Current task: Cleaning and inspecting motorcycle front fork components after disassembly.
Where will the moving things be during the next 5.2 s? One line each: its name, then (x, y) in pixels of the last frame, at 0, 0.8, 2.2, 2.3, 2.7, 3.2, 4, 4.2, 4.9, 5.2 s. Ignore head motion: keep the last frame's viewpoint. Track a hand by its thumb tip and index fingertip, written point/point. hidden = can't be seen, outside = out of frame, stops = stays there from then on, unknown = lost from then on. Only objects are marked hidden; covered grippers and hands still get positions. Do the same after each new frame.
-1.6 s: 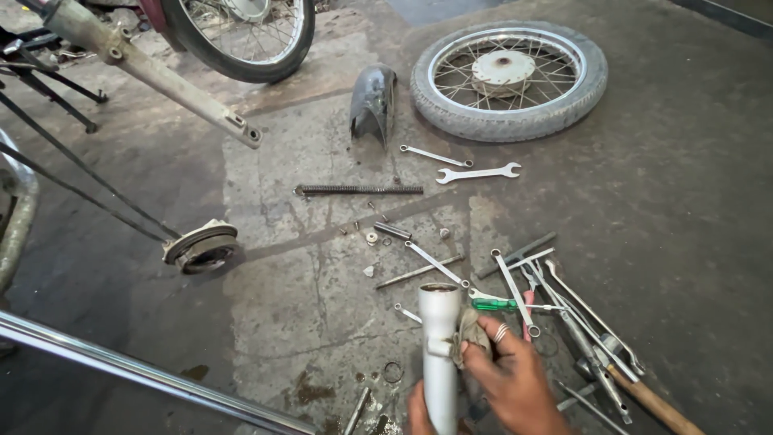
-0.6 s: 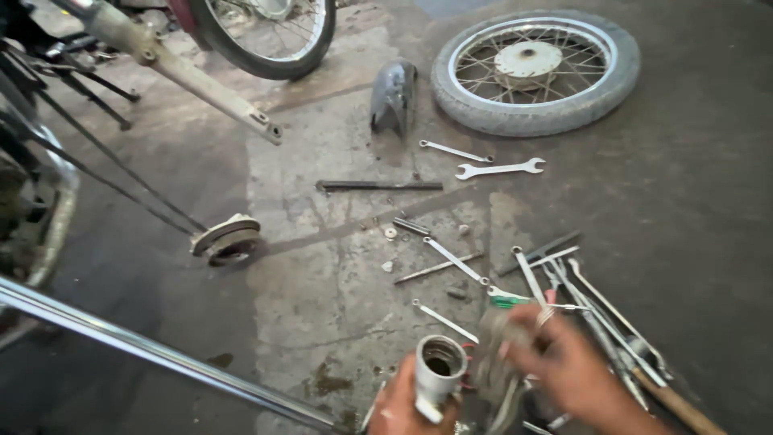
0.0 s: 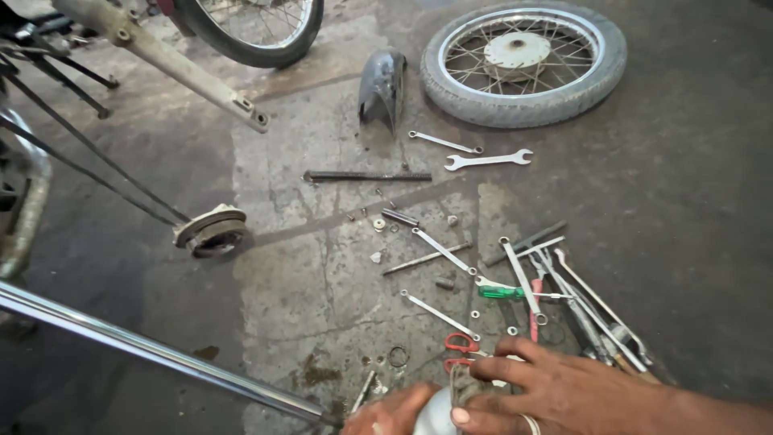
silver fork slider tube: (435, 417) outside outside outside outside outside stops
dirty grey rag: (471, 389) (451, 422) (604, 302) (606, 303) (634, 304) (617, 312) (489, 411) (517, 367) (461, 330) (505, 324)
black rubber seal: hidden hidden outside outside outside (503, 405) (461, 363) (454, 365) (446, 369) (432, 363)
left hand: (440, 424)/(441, 392) (423, 433)/(423, 400) outside outside outside/(484, 429) (507, 415)/(495, 389) (470, 375)/(463, 342) (469, 394)/(459, 339) (458, 388)/(447, 347) (427, 356)/(444, 348)
right hand: outside/(458, 422) outside/(499, 400) (621, 281)/(605, 262) (625, 291)/(610, 270) (647, 290)/(623, 285) (624, 317)/(615, 294) (501, 386)/(487, 363) (534, 345)/(508, 340) (474, 335)/(461, 316) (515, 320)/(508, 293)

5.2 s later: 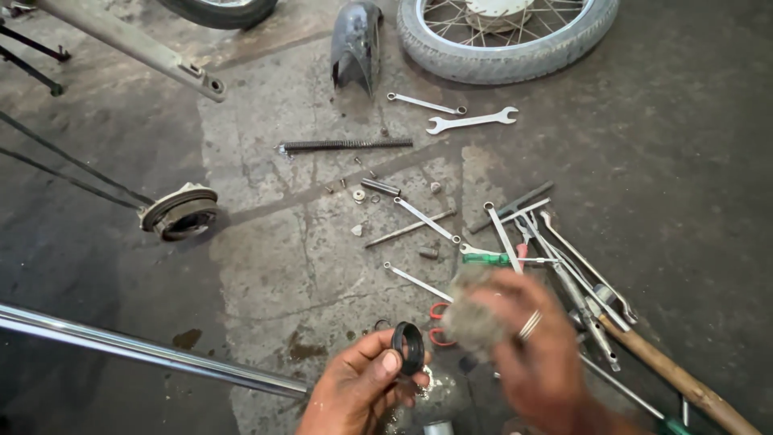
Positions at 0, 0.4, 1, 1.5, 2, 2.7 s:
dirty grey rag: (473, 317) (432, 385) (445, 361) (459, 405) (583, 349) (521, 335)
black rubber seal: (408, 348) (405, 349) (409, 351) (437, 385) (479, 400) hidden
left hand: (392, 352)/(414, 339) (397, 356)/(413, 345) (404, 361)/(424, 348) (441, 412)/(433, 374) (483, 416)/(469, 383) (479, 351)/(460, 349)
right hand: (486, 311)/(477, 283) (467, 389)/(433, 357) (470, 381)/(436, 350) (472, 408)/(450, 388) (597, 324)/(565, 323) (539, 324)/(525, 310)

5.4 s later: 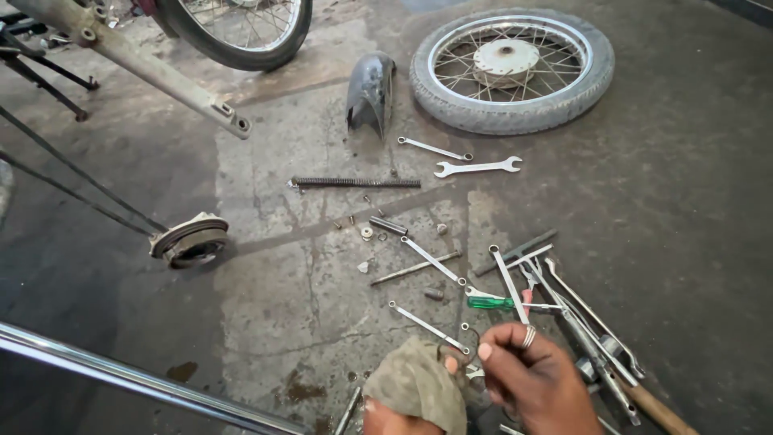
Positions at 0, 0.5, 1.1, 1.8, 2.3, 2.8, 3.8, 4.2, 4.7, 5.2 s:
dirty grey rag: (417, 384) (437, 376) (451, 367) (469, 383) (473, 389) (476, 379) (458, 393) (459, 384) (445, 372) (427, 382)
thin wire retaining clip: (469, 344) hidden hidden hidden hidden hidden hidden hidden (413, 371) hidden
right hand: (487, 362)/(483, 365) (501, 384)/(472, 372) (495, 367)/(489, 342) (487, 378)/(482, 353) (493, 412)/(473, 388) (506, 383)/(487, 353) (479, 385)/(460, 361) (480, 361)/(458, 334) (462, 371)/(440, 348) (446, 378)/(437, 355)

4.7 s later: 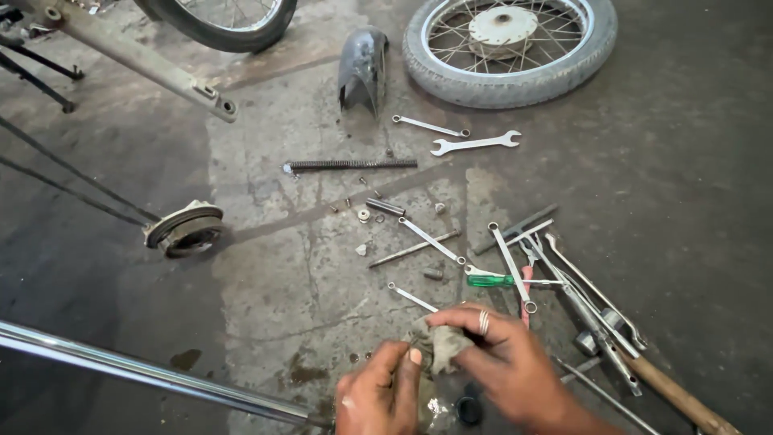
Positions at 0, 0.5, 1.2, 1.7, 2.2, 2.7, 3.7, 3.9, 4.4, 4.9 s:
dirty grey rag: (442, 346) (426, 356) (421, 358) (416, 351) (419, 365) (424, 352) (401, 345) (397, 355) (414, 391) (406, 358)
thin wire retaining clip: (411, 346) hidden hidden hidden hidden hidden hidden hidden (410, 373) (410, 373)
left hand: (411, 352)/(409, 348) (418, 366)/(411, 358) (405, 375)/(395, 366) (408, 372)/(402, 365) (407, 377)/(399, 369) (407, 375)/(402, 367) (409, 381)/(406, 362) (415, 383)/(413, 370) (406, 390)/(401, 379) (408, 386)/(401, 378)
right hand: (459, 344)/(437, 322) (445, 352)/(435, 330) (430, 360)/(420, 343) (432, 363)/(422, 330) (425, 361)/(415, 354) (433, 363)/(426, 333) (439, 385)/(417, 352) (431, 392)/(413, 361) (420, 382)/(405, 373) (424, 389)/(409, 362)

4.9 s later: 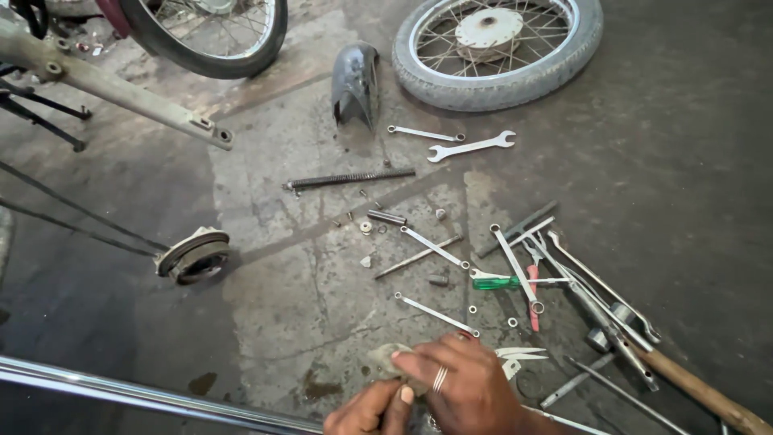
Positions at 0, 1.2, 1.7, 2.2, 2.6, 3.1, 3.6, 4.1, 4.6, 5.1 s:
dirty grey rag: (394, 360) (431, 410) (415, 389) (437, 392) (432, 414) (422, 416) (460, 365) (464, 375) (361, 346) (439, 349)
thin wire retaining clip: (403, 375) hidden hidden hidden (426, 353) (464, 364) (464, 355) (489, 345) (464, 342) (464, 332)
left hand: (402, 388)/(395, 380) (377, 387)/(374, 383) (405, 383)/(405, 376) (418, 388)/(416, 382) (404, 373)/(420, 381) (431, 374)/(427, 363) (453, 369)/(454, 341) (449, 350)/(451, 332) (448, 372)/(454, 323) (455, 338)/(451, 325)
right hand: (413, 390)/(396, 363) (446, 392)/(434, 380) (459, 376)/(435, 327) (454, 372)/(443, 352) (477, 371)/(464, 348) (473, 385)/(466, 374) (475, 376)/(465, 353) (508, 329)/(499, 322) (468, 366)/(465, 348) (477, 341)/(470, 327)

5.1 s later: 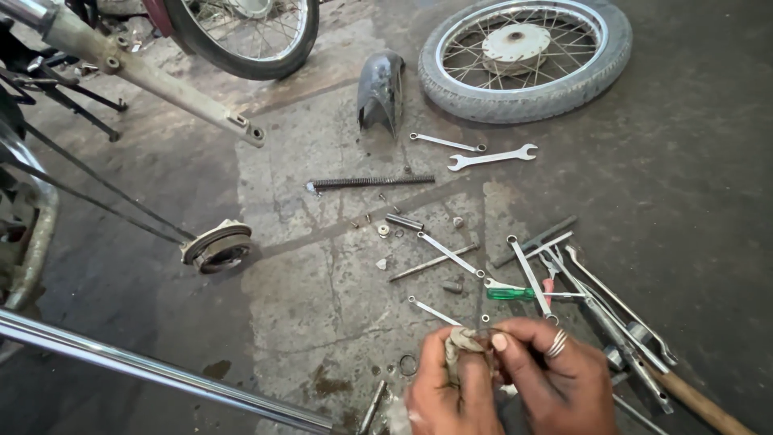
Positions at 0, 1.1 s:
dirty grey rag: (459, 353) outside
left hand: (476, 343)/(472, 330) outside/(410, 402)
right hand: (496, 348)/(490, 334) outside

